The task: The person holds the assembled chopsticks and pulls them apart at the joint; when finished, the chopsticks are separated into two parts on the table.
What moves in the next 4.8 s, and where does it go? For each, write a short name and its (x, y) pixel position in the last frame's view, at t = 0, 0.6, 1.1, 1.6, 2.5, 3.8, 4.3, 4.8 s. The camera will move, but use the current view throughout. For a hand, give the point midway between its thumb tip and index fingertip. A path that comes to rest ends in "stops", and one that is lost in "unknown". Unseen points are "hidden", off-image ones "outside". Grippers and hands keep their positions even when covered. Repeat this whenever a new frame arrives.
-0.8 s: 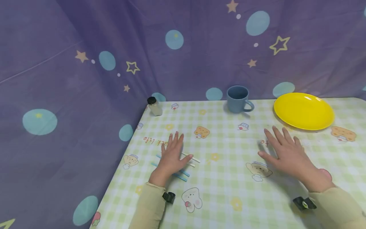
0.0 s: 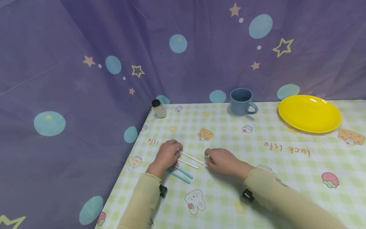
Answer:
white chopstick tip half: (183, 153) (186, 155) (205, 154) (225, 159) (238, 163) (229, 142) (243, 140) (244, 140)
white chopstick handle half: (196, 160) (199, 157) (222, 153) (238, 159) (248, 164) (259, 155) (247, 163) (245, 166)
left hand: (177, 152) (182, 154) (200, 155) (226, 161) (239, 164) (228, 142) (237, 141) (237, 141)
right hand: (202, 160) (204, 158) (224, 154) (232, 160) (241, 164) (253, 156) (245, 164) (244, 166)

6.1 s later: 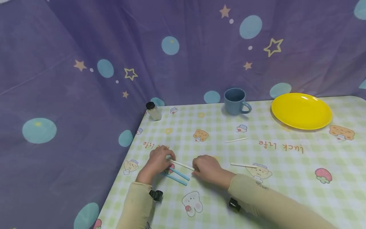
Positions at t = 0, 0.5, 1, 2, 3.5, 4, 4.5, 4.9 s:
white chopstick tip half: (173, 162) (176, 162) (193, 157) (227, 161) (221, 149) (232, 143) (237, 142) (238, 141)
white chopstick handle half: (186, 167) (191, 164) (209, 156) (240, 161) (252, 154) (241, 160) stops
left hand: (169, 162) (173, 161) (187, 159) (227, 162) (219, 150) (226, 144) (229, 144) (229, 142)
right hand: (190, 172) (194, 164) (211, 157) (234, 162) (249, 154) (239, 160) (239, 162) (239, 163)

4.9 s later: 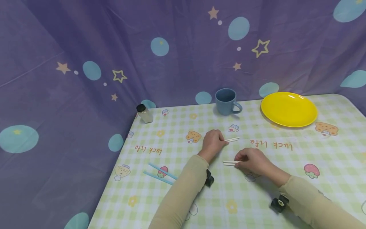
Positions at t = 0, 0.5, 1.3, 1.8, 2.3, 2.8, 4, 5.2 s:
blue chopstick tip half: hidden hidden hidden hidden (159, 169) (160, 169) (176, 163) (215, 160)
blue chopstick handle half: (172, 176) (172, 176) (172, 176) (172, 176) (174, 179) (173, 178) (190, 167) (222, 162)
left hand: (221, 142) (222, 142) (200, 141) (180, 155) (160, 167) (157, 170) (169, 162) (213, 162)
right hand: (231, 163) (232, 164) (217, 162) (196, 172) (180, 181) (177, 180) (195, 166) (224, 162)

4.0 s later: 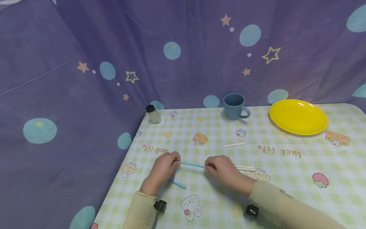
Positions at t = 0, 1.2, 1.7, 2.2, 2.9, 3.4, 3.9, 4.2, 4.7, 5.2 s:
blue chopstick tip half: (183, 163) (222, 162) (229, 162) (229, 163) (225, 160) (219, 155) (220, 149) (223, 149) (230, 147) (236, 147)
blue chopstick handle half: (200, 165) (233, 163) (238, 162) (238, 163) (246, 158) (253, 154) (252, 156) (245, 158) (238, 161) (238, 163)
left hand: (176, 162) (220, 164) (228, 163) (229, 163) (225, 161) (218, 156) (215, 151) (217, 150) (223, 148) (227, 148)
right hand: (201, 167) (230, 165) (231, 163) (232, 163) (238, 159) (248, 156) (250, 156) (244, 160) (237, 162) (237, 163)

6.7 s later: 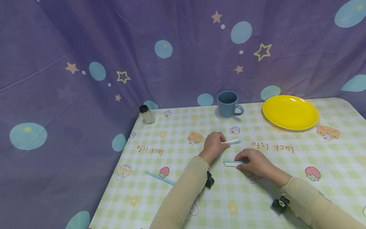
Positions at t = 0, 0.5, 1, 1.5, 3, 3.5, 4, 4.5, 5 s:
blue chopstick tip half: (153, 176) (153, 176) (153, 176) (153, 176) (155, 177) (157, 177) (165, 175) (185, 167) (203, 162)
blue chopstick handle half: (169, 183) (169, 183) (169, 183) hidden (175, 185) (174, 183) (185, 175) (204, 164) (220, 160)
left hand: (223, 144) (223, 144) (219, 142) (202, 147) (151, 177) (152, 178) (158, 176) (175, 168) (195, 164)
right hand: (232, 164) (232, 165) (232, 161) (221, 161) (177, 188) (179, 184) (188, 174) (206, 163) (223, 158)

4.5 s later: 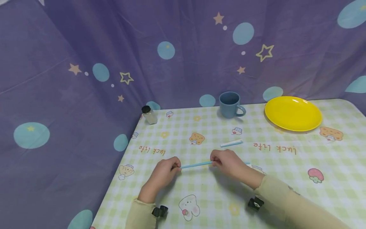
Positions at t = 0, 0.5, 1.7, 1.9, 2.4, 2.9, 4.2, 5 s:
blue chopstick tip half: (186, 167) (204, 162) (217, 162) (217, 162) (217, 159) (212, 156) (222, 147) (230, 146)
blue chopstick handle half: (205, 163) (222, 159) (229, 161) (230, 161) (238, 156) (242, 151) (234, 159) (234, 160)
left hand: (177, 168) (197, 164) (218, 163) (218, 162) (214, 160) (211, 157) (214, 149) (221, 146)
right hand: (207, 163) (224, 159) (221, 162) (222, 161) (229, 158) (238, 152) (234, 159) (234, 159)

